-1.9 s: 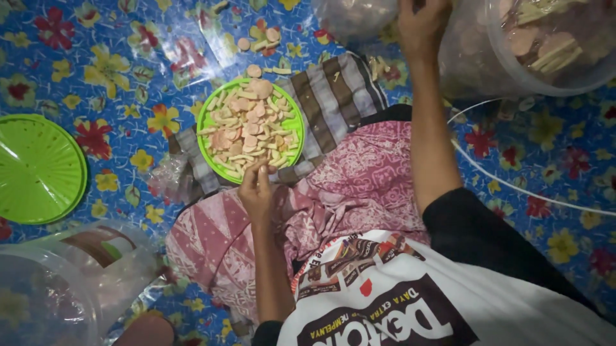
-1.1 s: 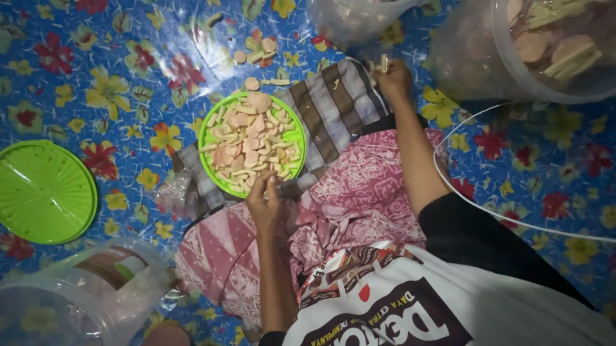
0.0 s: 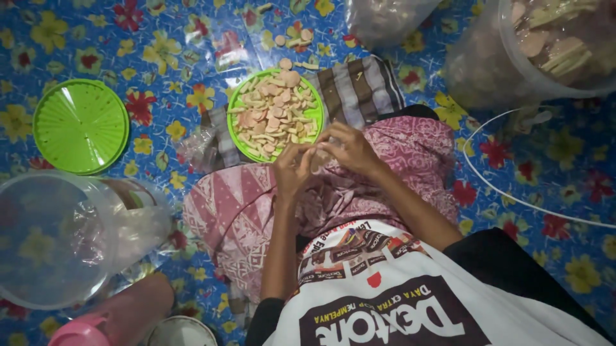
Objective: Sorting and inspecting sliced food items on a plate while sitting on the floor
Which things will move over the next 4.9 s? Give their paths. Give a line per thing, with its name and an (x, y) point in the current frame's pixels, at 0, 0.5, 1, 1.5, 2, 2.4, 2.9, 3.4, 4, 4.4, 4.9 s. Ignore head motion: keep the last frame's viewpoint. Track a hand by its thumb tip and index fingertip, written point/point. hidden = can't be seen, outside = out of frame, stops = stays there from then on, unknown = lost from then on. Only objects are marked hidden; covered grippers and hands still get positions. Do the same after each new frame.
small filled plastic bag: (317, 156) (314, 156) (306, 148) (310, 145) (313, 117) hidden hidden hidden hidden hidden hidden
bunch of empty clear plastic bags: (197, 147) (197, 147) (197, 147) (197, 147) (197, 147) (197, 147) (197, 147) (200, 144) (196, 144) (198, 138) (252, 134)
left hand: (315, 148)/(313, 147) (307, 147)/(307, 149) (290, 140)/(290, 143) (296, 133)/(297, 135) (267, 155)/(273, 147) (260, 173)/(258, 165) (234, 156)/(229, 150) (212, 152)/(184, 145) (205, 157)/(190, 157) (195, 157)/(190, 157) (229, 156)/(225, 157)
right hand: (317, 146)/(319, 140) (316, 151)/(319, 149) (323, 139)/(325, 137) (313, 135)/(315, 134) (335, 102)/(340, 98) (395, 10)/outside (335, 155)/(333, 148) (331, 150)/(331, 149) (332, 150)/(331, 149) (334, 151)/(334, 149) (317, 141)/(318, 129)

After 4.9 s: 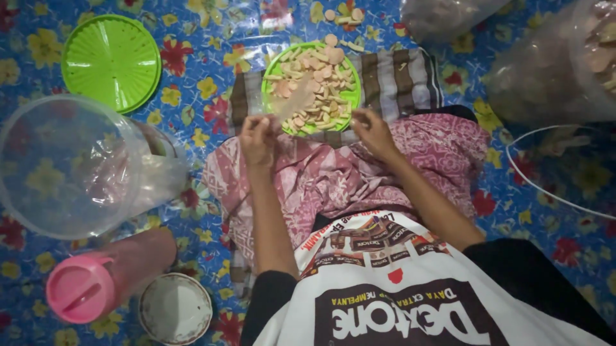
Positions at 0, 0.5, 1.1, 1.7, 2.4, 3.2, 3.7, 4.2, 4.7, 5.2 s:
green plate of sliced food: (312, 89) (312, 88) (342, 83) (342, 76) stops
bunch of empty clear plastic bags: (291, 102) (295, 102) (290, 106) (308, 123) (239, 108) (271, 84) stops
small clear plastic bag: hidden hidden hidden hidden (301, 97) (312, 106) (332, 122) (340, 134) (343, 127) (334, 124)
left hand: (266, 118)/(263, 118) (269, 121)/(264, 120) (274, 117)/(269, 117) (285, 118)/(282, 117) (243, 119)/(241, 120) (311, 114)/(311, 111) (332, 117)/(332, 113) (340, 127)/(343, 125) (340, 123)/(335, 127) (328, 118)/(322, 106)
right hand: (352, 122)/(355, 110) (346, 112)/(350, 112) (377, 104)/(383, 100) (320, 127)/(323, 93) (316, 104)/(314, 102) (315, 106)/(314, 103) (333, 118)/(333, 114) (341, 133)/(343, 129) (354, 131)/(346, 128) (356, 126)/(346, 121)

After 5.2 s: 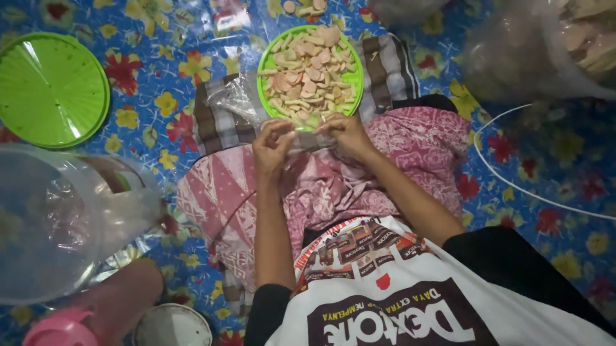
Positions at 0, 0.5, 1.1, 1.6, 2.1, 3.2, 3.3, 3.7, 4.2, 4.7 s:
small clear plastic bag: (306, 137) (301, 119) (292, 112) (301, 116) (307, 132) (290, 111) (290, 111) (297, 113) (301, 125) (301, 119)
left hand: (299, 135)/(290, 123) (300, 124)/(292, 112) (292, 118)/(281, 108) (301, 124)/(292, 112) (308, 131)/(300, 119) (288, 117)/(278, 108) (288, 117)/(278, 108) (295, 119)/(284, 108) (302, 127)/(292, 114) (301, 121)/(291, 107)
right hand: (330, 134)/(319, 130) (313, 111)/(307, 105) (311, 90)/(312, 84) (313, 111)/(312, 102) (308, 128)/(310, 114) (307, 92)/(302, 86) (307, 91)/(303, 85) (306, 107)/(306, 98) (307, 123)/(307, 106) (307, 121)/(310, 103)

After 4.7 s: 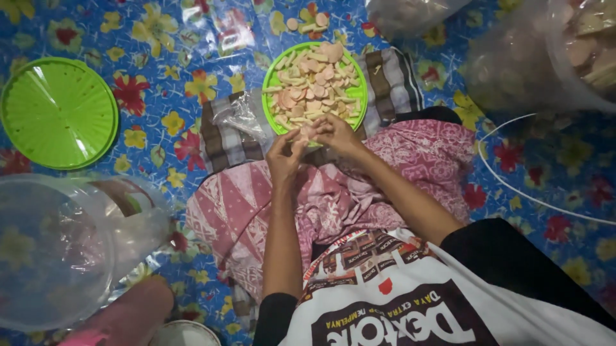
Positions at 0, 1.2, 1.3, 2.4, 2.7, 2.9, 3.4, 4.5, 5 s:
small clear plastic bag: (307, 138) (301, 131) (303, 133) (308, 152) (306, 149) (304, 147) (303, 144) (307, 160) (355, 103)
left hand: (307, 141)/(297, 129) (301, 136)/(289, 124) (301, 137)/(290, 125) (305, 147)/(298, 138) (299, 141)/(296, 137) (298, 139)/(297, 137) (293, 137)/(294, 138) (298, 152)/(297, 153) (255, 144)/(250, 136)
right hand: (313, 139)/(315, 121) (317, 120)/(315, 111) (316, 123)/(316, 114) (316, 142)/(306, 133) (312, 142)/(304, 130) (303, 140)/(302, 135) (305, 139)/(308, 137) (308, 153)/(308, 148) (368, 101)/(368, 96)

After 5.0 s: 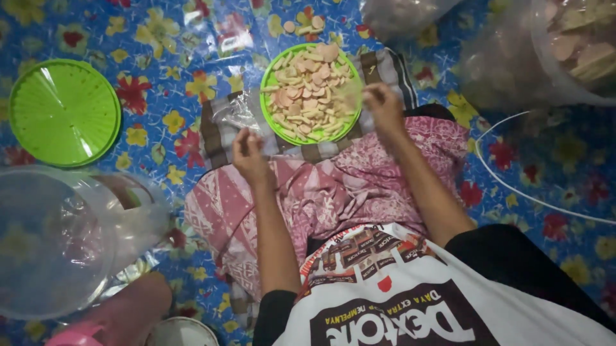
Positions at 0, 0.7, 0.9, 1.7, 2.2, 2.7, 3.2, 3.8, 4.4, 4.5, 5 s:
bunch of empty clear plastic bags: (238, 111) (236, 111) (240, 109) (246, 113) (274, 119) (230, 118) (235, 117) stops
small clear plastic bag: (350, 97) (385, 71) stops
small clear plastic bag: hidden hidden hidden hidden hidden (300, 113) (298, 130) (296, 126) (306, 136) (308, 145) (309, 147)
left hand: (252, 136)/(248, 128) (251, 124)/(231, 118) (264, 123)/(236, 108) (245, 135)/(240, 128) (267, 141)/(261, 131) (250, 141)/(241, 136) (294, 130)/(290, 123) (286, 129)/(282, 127) (301, 143)/(297, 138) (312, 146)/(307, 141) (302, 147)/(300, 146)
right hand: (363, 96)/(362, 91) (387, 90)/(396, 73) (378, 92)/(385, 77) (330, 124)/(329, 112) (289, 121)/(293, 110) (311, 114)/(312, 111) (302, 127)/(301, 121) (312, 125)/(312, 115) (315, 137)/(315, 133) (311, 144)/(311, 140) (313, 143)/(315, 139)

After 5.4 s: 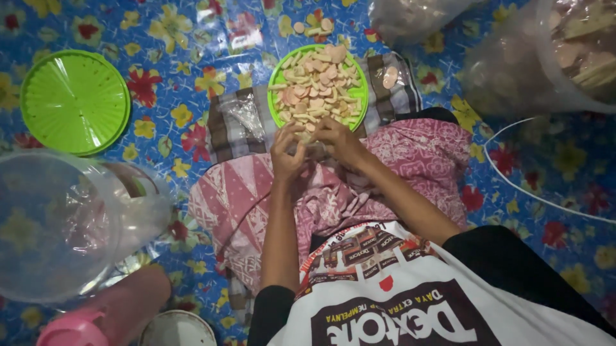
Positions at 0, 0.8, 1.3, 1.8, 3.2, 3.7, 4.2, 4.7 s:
small clear plastic bag: (310, 141) (315, 128) (300, 122) (297, 119) (301, 124) (289, 116) (291, 115) (301, 123)
round pink food slice: hidden hidden hidden hidden hidden hidden (298, 101) (305, 116)
left hand: (303, 139)/(303, 142) (317, 136)/(309, 124) (300, 127)/(291, 118) (297, 125)/(287, 116) (296, 127)/(290, 118) (287, 120)/(279, 112) (288, 120)/(280, 112) (297, 128)/(287, 118)
right hand: (319, 144)/(313, 141) (325, 136)/(317, 132) (306, 109)/(307, 104) (312, 111)/(308, 100) (306, 117)/(306, 111) (292, 107)/(290, 95) (303, 95)/(301, 90) (314, 111)/(313, 103)

